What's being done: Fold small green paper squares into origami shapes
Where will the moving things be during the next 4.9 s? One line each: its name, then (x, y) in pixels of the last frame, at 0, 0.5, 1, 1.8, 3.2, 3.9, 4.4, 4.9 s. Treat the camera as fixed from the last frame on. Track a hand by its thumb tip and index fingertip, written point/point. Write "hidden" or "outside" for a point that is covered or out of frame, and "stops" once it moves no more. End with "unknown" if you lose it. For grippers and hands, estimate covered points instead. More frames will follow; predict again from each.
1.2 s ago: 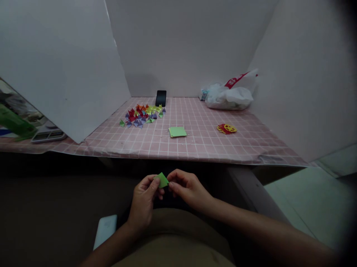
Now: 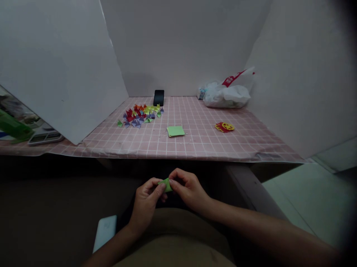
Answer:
small folded green paper: (167, 185) (166, 186) (165, 188) (167, 189) (168, 190) (167, 190) stops
left hand: (165, 183)/(167, 187) (165, 184)/(165, 189) (165, 184)/(163, 193) (167, 186)/(165, 183) (166, 187)/(166, 184) (166, 186)/(163, 187) stops

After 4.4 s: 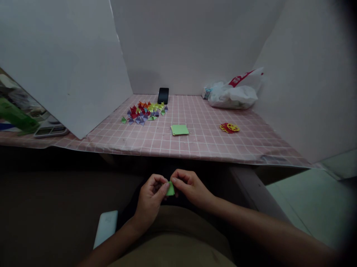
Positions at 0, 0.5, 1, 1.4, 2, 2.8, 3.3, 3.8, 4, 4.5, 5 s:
small folded green paper: (171, 189) (170, 191) (170, 191) (168, 182) (167, 179) (169, 180) (168, 182) (168, 187) (170, 182) (170, 179) (174, 184)
left hand: (170, 183)/(166, 185) (168, 183)/(165, 184) (169, 184)/(164, 177) (172, 184)/(172, 189) (173, 182)/(171, 190) (169, 179)/(168, 191) (167, 178)/(166, 190) (168, 177)/(166, 187) (168, 176)/(168, 182) (169, 177)/(169, 183) (175, 182)/(174, 190)
right hand: (170, 180)/(172, 186) (169, 183)/(172, 186) (169, 182)/(172, 188) (172, 178)/(175, 185) (172, 176)/(176, 183) (170, 177)/(176, 184) (168, 179)/(175, 187) (168, 179)/(175, 188) (171, 172)/(176, 183) (172, 177)/(176, 184) (174, 184)/(180, 191)

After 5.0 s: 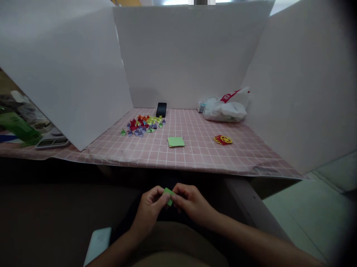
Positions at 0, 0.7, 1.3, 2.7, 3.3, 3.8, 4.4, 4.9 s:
small folded green paper: (168, 195) (169, 193) (171, 202) (169, 194) stops
left hand: (170, 194)/(169, 202) (168, 195)/(166, 204) (170, 199)/(168, 204) (167, 194)/(163, 193) (166, 194)/(163, 193) (166, 195)/(165, 193) stops
right hand: (169, 195)/(174, 203) (170, 192)/(175, 199) (169, 196)/(172, 200) (169, 190)/(171, 191) (170, 190)/(172, 188) (170, 191)/(172, 189) (170, 189)/(170, 191) (170, 190)/(170, 192)

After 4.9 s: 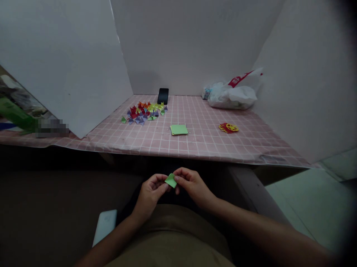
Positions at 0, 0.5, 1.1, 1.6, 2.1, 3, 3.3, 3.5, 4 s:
left hand: (170, 184)/(169, 180) (166, 180)/(167, 180) (169, 183)/(168, 182) (169, 183)/(167, 184) (167, 182)/(166, 182) (168, 183)/(167, 182) (168, 183)/(166, 184) (169, 183)/(170, 184) (168, 184)/(169, 189)

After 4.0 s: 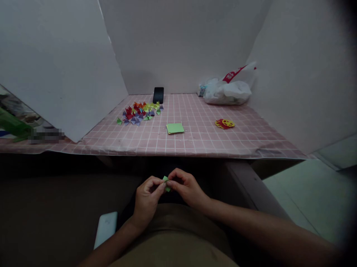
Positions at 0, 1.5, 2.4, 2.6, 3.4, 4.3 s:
left hand: (165, 184)/(166, 188) (162, 180)/(164, 181) stops

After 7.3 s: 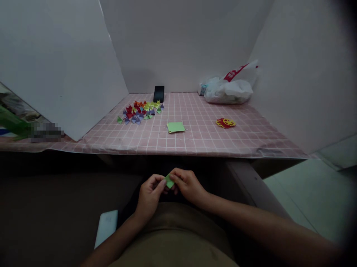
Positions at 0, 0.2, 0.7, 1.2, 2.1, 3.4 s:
left hand: (167, 180)/(167, 184) (165, 180)/(162, 175) (165, 181)/(162, 178) (166, 182)/(167, 177) (165, 182)/(165, 177) (167, 183)/(167, 182)
right hand: (169, 177)/(170, 184) (169, 177)/(168, 172) (169, 178)/(169, 173) (170, 174)/(170, 176) (169, 177)/(168, 177) (167, 182)/(170, 184)

